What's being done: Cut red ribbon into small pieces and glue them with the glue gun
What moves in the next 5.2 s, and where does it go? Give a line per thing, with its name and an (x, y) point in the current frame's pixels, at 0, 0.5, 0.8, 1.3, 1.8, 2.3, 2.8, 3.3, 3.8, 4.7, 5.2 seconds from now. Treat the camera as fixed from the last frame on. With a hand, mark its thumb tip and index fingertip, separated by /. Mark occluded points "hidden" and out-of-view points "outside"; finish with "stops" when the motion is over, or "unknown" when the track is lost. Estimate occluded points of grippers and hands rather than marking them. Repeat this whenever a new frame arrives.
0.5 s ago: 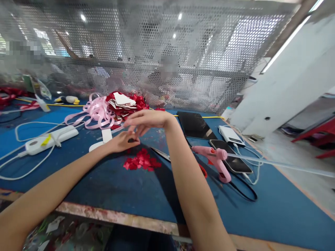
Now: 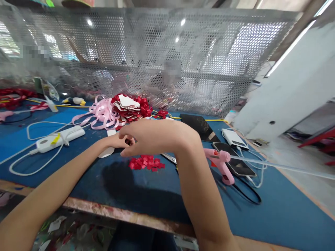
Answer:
red card with gold lettering: (182, 138) (182, 138) (182, 138) (182, 138) (182, 138) (182, 138) (182, 138) (185, 139) (184, 139) (188, 164) (175, 165)
pile of cut red ribbon pieces: (146, 163) (146, 163) (147, 163) (144, 154) (139, 158) stops

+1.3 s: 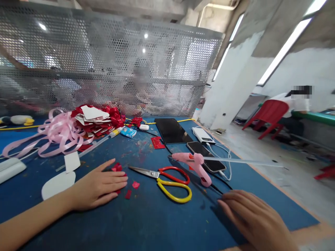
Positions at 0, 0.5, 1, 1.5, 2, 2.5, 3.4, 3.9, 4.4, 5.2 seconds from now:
red card with gold lettering: (158, 143) (158, 143) (158, 143) (158, 143) (160, 145) (160, 145) (163, 177) (148, 186) (153, 185) (152, 194)
pile of cut red ribbon pieces: (115, 176) (108, 183) stops
left hand: (115, 194)/(130, 185) (112, 183)/(121, 165) (114, 177)/(120, 164) (161, 152)/(156, 132) (162, 150)/(162, 139) (160, 148)/(159, 145) (155, 174)/(163, 176) (134, 184)/(144, 191) (144, 186)/(138, 179) (147, 187)/(143, 197)
right hand: (219, 205)/(218, 200) (215, 185)/(213, 162) (220, 192)/(218, 190) (222, 199)/(220, 190) (226, 203)/(225, 184) (215, 175)/(212, 148) (229, 224)/(211, 211) (156, 199)/(153, 182) (157, 184)/(160, 187) (151, 192)/(157, 204)

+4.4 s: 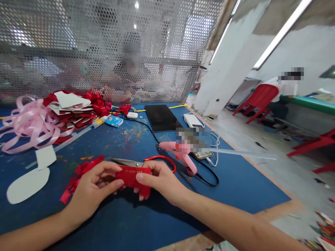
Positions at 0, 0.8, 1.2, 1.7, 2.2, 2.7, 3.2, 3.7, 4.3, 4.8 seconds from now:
red card with gold lettering: (133, 177) (133, 186) (128, 182) (128, 173) (130, 165) (132, 162) (125, 173) (126, 167) (122, 164) (123, 165)
left hand: (123, 179)/(118, 171) (127, 180)/(123, 189) (122, 169)/(125, 185) (126, 177)/(128, 172) (131, 182)/(127, 168) (127, 180)/(128, 185) (133, 187)/(130, 197) (129, 184)/(129, 199) (127, 181)/(126, 194) (128, 182)/(127, 195)
right hand: (134, 178)/(140, 179) (129, 185)/(137, 196) (134, 170)/(137, 193) (132, 169)/(138, 185) (134, 167)/(137, 183) (137, 162)/(141, 177) (127, 182)/(131, 193) (131, 177)/(131, 185) (130, 176)/(137, 183) (130, 177)/(136, 184)

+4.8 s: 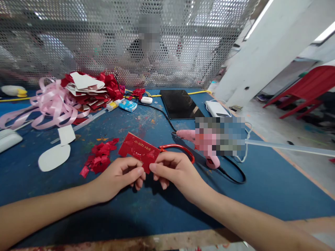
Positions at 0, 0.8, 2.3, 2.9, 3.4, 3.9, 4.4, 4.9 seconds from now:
red card with gold lettering: (139, 151) (140, 152) (146, 150) (146, 150) (146, 150) (149, 147) (157, 142) (140, 93)
left hand: (145, 169)/(143, 180) (144, 170)/(141, 181) (145, 171)/(144, 173) (142, 166)/(143, 173) (142, 167)/(141, 174) (147, 206)/(151, 209) unknown
right hand: (148, 164)/(154, 171) (148, 166)/(154, 173) (145, 170)/(149, 182) (143, 174)/(148, 182) (143, 174)/(148, 181) (147, 166)/(151, 177) (145, 162)/(149, 172) (110, 113)/(130, 131)

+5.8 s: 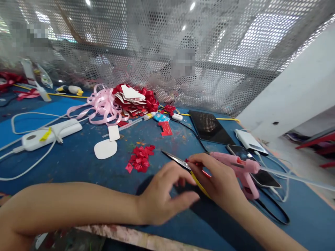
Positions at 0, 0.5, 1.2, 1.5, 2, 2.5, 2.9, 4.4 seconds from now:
small white rectangular card: (114, 132) (114, 132) (114, 132) (112, 130) (118, 107) (118, 103) hidden hidden
small red ribbon piece: (181, 172) (188, 173) hidden hidden hidden hidden hidden (179, 167)
left hand: (198, 194)/(194, 185) (192, 178)/(190, 174) (180, 144)/(179, 141) unknown
right hand: (190, 162)/(187, 165) (195, 173)/(193, 176) (141, 157)/(140, 156) (119, 137)/(112, 132) (121, 109)/(121, 109) (120, 105)/(120, 107) (123, 114)/(120, 116) unknown

